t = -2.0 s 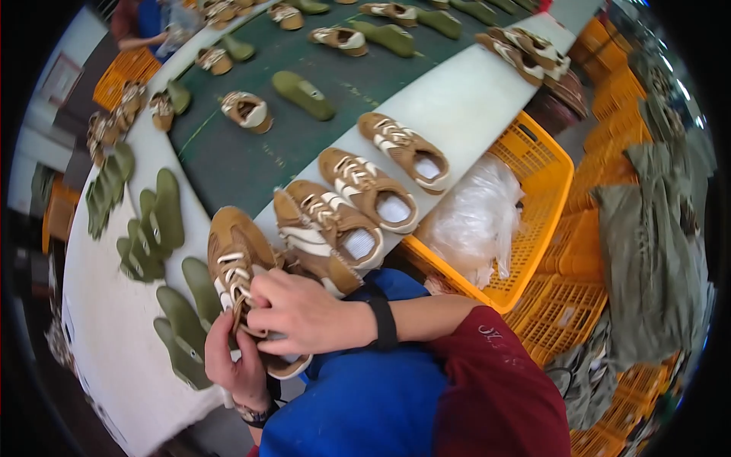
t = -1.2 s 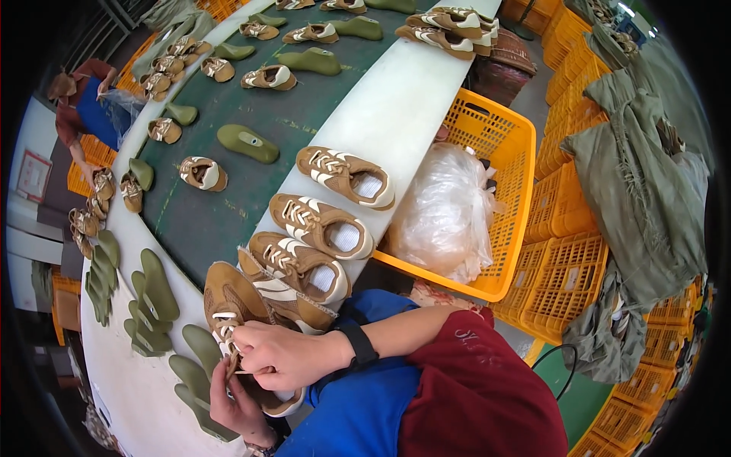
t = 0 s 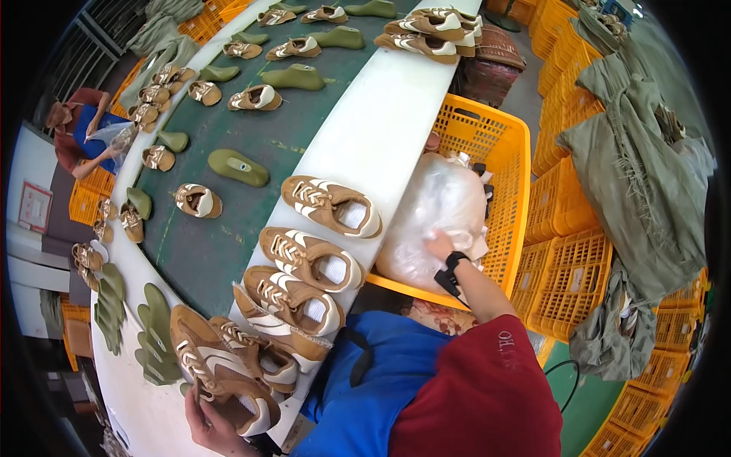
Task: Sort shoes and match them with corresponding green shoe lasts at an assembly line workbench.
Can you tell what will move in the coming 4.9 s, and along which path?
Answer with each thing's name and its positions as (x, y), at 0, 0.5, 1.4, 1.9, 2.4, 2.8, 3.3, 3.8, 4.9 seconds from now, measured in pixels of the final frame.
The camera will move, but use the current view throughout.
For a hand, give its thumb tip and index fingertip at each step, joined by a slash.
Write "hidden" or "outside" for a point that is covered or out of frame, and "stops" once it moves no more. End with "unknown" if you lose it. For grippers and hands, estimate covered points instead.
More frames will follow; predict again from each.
brown sneaker with white stripes: (219, 368) (223, 368) (222, 368) (221, 371) (226, 379) (240, 376) (219, 347) (282, 236) (329, 176)
clear plastic bag: (434, 217) (482, 165) (495, 170) (458, 197) (439, 223) stops
green shoe last: (159, 311) (159, 311) (159, 311) (159, 311) (159, 311) (159, 311) (159, 311) (161, 320) (205, 232)
left hand: (197, 400)/(184, 388) (199, 398)/(187, 386) (202, 400)/(189, 388) (202, 401)/(190, 389) (217, 401)/(204, 391) (253, 404)/(236, 392) (299, 393)/(262, 375) (172, 353)/(163, 343) (217, 242)/(200, 232)
right hand: (421, 239)/(428, 232) (526, 136)/(532, 131) (543, 151)/(549, 139) (495, 177)/(498, 158) (364, 260)/(347, 241) (303, 404)/(272, 343) (298, 347)/(280, 286) (341, 249)/(327, 199) (382, 190)/(377, 152)

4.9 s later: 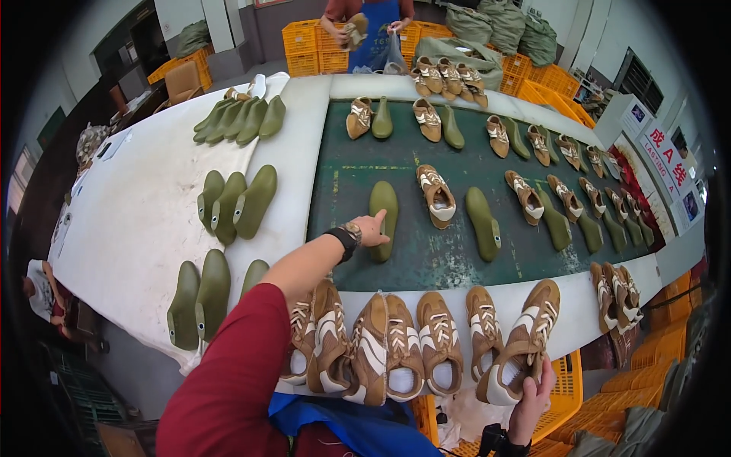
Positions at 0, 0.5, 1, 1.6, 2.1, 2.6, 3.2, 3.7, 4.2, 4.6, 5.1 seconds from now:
brown sneaker with white stripes: (523, 340) (415, 313) (285, 229) (354, 181) (362, 187) stops
green shoe last: (256, 201) (256, 201) (256, 201) (256, 201) (256, 201) (251, 201) (276, 208) stops
green shoe last: (230, 207) (230, 207) (230, 207) (230, 207) (234, 191) (231, 196) (251, 210) stops
green shoe last: (210, 200) (210, 200) (210, 200) (210, 200) (210, 200) (210, 200) (212, 191) (222, 206) stops
green shoe last: (255, 276) (255, 276) (255, 276) (255, 276) (255, 276) (255, 276) (255, 276) (255, 276) (255, 276) (242, 292) (232, 301)
green shoe last: (212, 294) (212, 294) (212, 294) (212, 294) (212, 294) (212, 294) (212, 294) (212, 294) (212, 294) (213, 279) (210, 284)
left hand: (384, 237)/(381, 212) (378, 394)/(417, 366) (313, 238)/(309, 218) (358, 208)/(352, 198) (247, 215)/(233, 194) (253, 210)/(241, 211) (224, 206)/(213, 187) (217, 223)/(214, 197) (238, 334)/(222, 308) (227, 308)/(214, 293) (219, 318)/(209, 317)
right hand: (530, 379)/(546, 355) (426, 353)/(461, 309) (513, 374)/(524, 358) (421, 425)/(428, 422) (424, 418)/(431, 416) stops

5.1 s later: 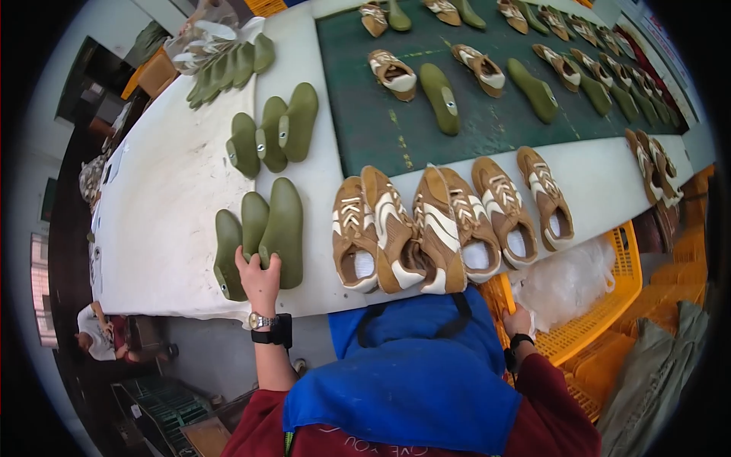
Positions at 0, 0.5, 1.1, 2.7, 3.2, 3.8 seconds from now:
green shoe last: (254, 223) (261, 244) stops
left hand: (273, 255)/(263, 259) (230, 267)/(209, 261) (239, 263)/(222, 260) (234, 265)/(221, 262) stops

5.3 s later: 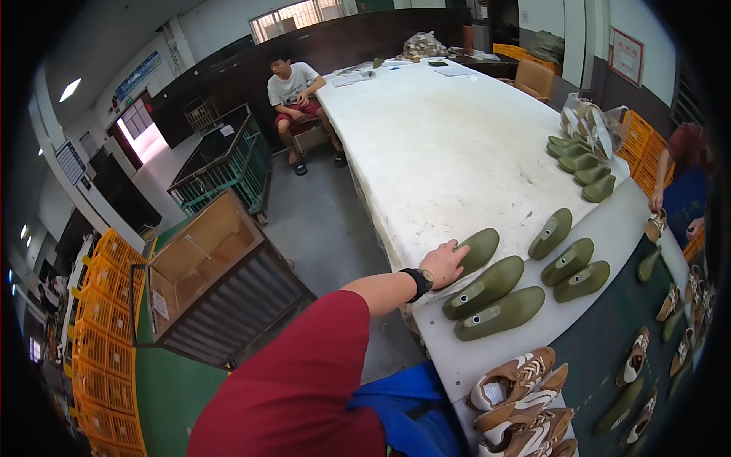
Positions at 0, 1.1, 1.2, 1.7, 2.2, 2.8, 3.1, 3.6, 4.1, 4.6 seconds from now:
green shoe last: (471, 255) (467, 257) (465, 255) (466, 256) (466, 256) (465, 255) (464, 256) (464, 255) (463, 247) (478, 232)
left hand: (461, 266)/(467, 248) (451, 270)/(461, 250) (449, 268)/(459, 248) (449, 268)/(460, 248) (449, 267)/(460, 247) (448, 267)/(459, 247) (446, 266)/(457, 246) (444, 264)/(456, 245) (439, 257)/(453, 239) (448, 251)/(450, 226)
right hand: (463, 441)/(470, 440) outside outside outside outside outside outside outside outside outside

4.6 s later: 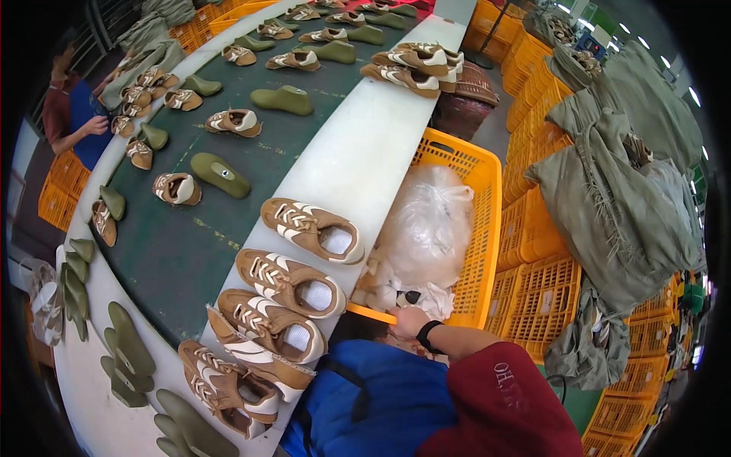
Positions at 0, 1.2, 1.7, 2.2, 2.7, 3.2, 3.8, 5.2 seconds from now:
green shoe last: (196, 424) (196, 424) (196, 424) (196, 424) (196, 424) (196, 424) (196, 424) (177, 238)
green shoe last: (169, 449) hidden outside outside outside outside outside (189, 447)
right hand: (390, 325)/(394, 317) (387, 326)/(389, 319) (396, 323)/(400, 314) (400, 315)/(402, 306) (398, 315)/(400, 302) (399, 315)/(402, 302) (404, 314)/(401, 300) (397, 330)/(398, 320)

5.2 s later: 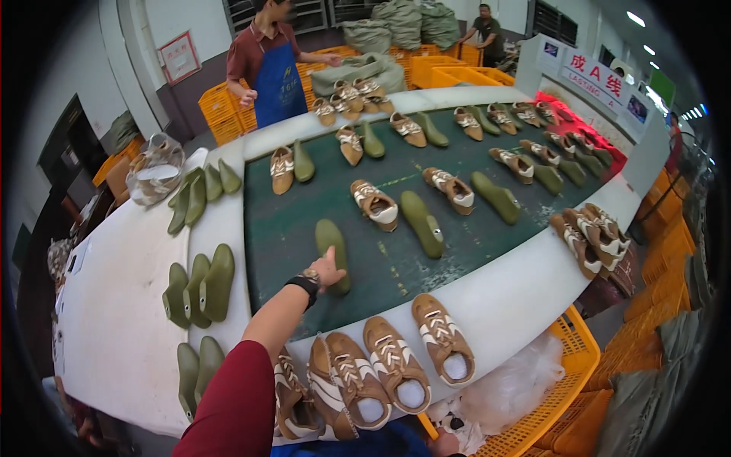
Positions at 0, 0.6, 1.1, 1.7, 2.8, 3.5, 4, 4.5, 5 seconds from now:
green shoe last: (209, 363) (209, 363) (209, 363) (209, 363) (209, 363) (214, 376) (239, 386) (246, 379) (248, 373)
green shoe last: (188, 379) (188, 379) (188, 379) (188, 379) (188, 379) (187, 370) (209, 379) (214, 374) (215, 370)
brown sneaker with white stripes: (262, 386) (262, 386) (260, 384) (217, 373) (306, 228) (295, 235) stops
left hand: (343, 273)/(329, 247) (218, 361)/(210, 334) (298, 435)/(281, 410) (213, 401)/(211, 378) (309, 248)/(310, 231) (220, 400)/(200, 385) (240, 408)/(229, 402) (247, 399)/(236, 395) (250, 393)/(239, 392)
right hand: (427, 439)/(434, 432) (434, 432)/(443, 426) (441, 428)/(445, 424) (441, 428)/(446, 423) (432, 443)/(437, 439) (440, 424)/(448, 416) (442, 418)/(451, 414) (437, 416)/(448, 416) (453, 416)/(460, 415)

